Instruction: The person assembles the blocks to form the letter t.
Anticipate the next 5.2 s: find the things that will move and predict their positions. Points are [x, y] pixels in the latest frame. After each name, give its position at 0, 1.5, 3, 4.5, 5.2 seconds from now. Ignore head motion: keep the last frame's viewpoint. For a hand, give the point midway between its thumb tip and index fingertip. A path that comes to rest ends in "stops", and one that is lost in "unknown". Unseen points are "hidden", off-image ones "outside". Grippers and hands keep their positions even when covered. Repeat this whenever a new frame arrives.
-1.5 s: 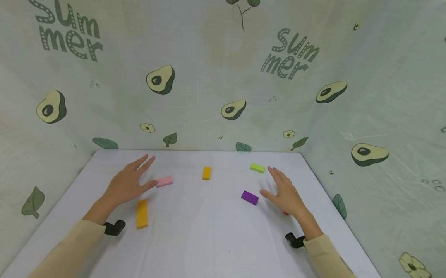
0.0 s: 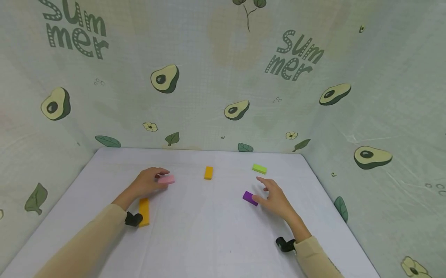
pink block: [166, 180] [166, 180] [167, 179] [187, 186] [203, 189]
left hand: [167, 181] [167, 182] [167, 181] [189, 187] [205, 192]
right hand: [257, 189] [252, 198] stops

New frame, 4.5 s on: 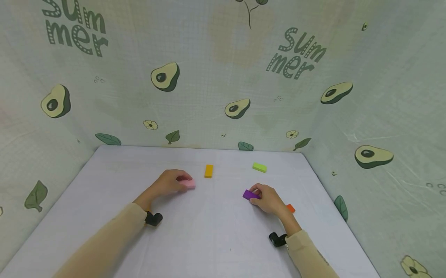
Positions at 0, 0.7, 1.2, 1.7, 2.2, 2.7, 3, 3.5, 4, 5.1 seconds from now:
pink block: [187, 185] [203, 188] [207, 190] stops
purple block: [251, 195] [251, 195] [251, 196] [251, 196] [251, 196] [251, 196] [251, 195] [242, 191] [231, 190] [222, 190]
left hand: [189, 186] [205, 190] [209, 192] stops
right hand: [252, 198] [252, 198] [252, 198] [252, 198] [252, 199] [252, 198] [252, 197] [242, 193] [231, 192] [222, 192]

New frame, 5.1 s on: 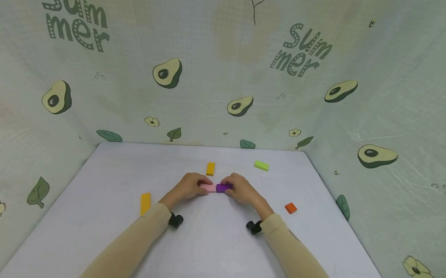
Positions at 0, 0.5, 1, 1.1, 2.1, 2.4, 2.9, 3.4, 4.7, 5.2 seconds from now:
left hand: [211, 190] [211, 190] [211, 190] [211, 190] [212, 191] [212, 191] [211, 183] [209, 170] [211, 173] [212, 173]

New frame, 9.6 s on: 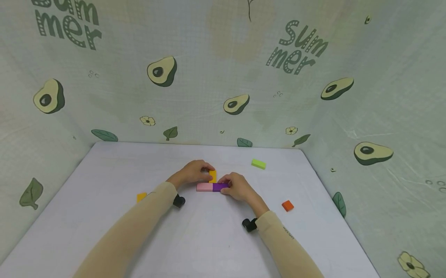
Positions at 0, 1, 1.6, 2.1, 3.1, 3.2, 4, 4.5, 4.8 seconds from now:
long yellow block: [141, 197] [141, 197] [141, 197] [141, 197] [141, 197] [141, 197] [141, 197] [140, 211] [144, 210]
left hand: [214, 176] [213, 176] [213, 174] [204, 168] [166, 183] [162, 188] [142, 215] stops

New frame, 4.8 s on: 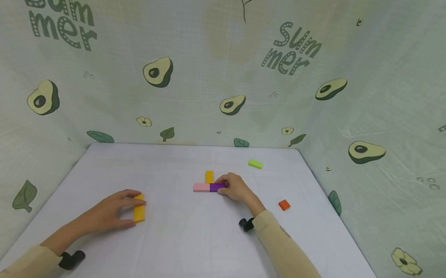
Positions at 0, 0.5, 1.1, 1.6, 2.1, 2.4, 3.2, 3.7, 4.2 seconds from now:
long yellow block: [139, 208] [147, 206] [168, 203] [185, 202] [200, 204] [205, 205] stops
left hand: [138, 218] [147, 216] [169, 212] [186, 211] [201, 213] [207, 214] stops

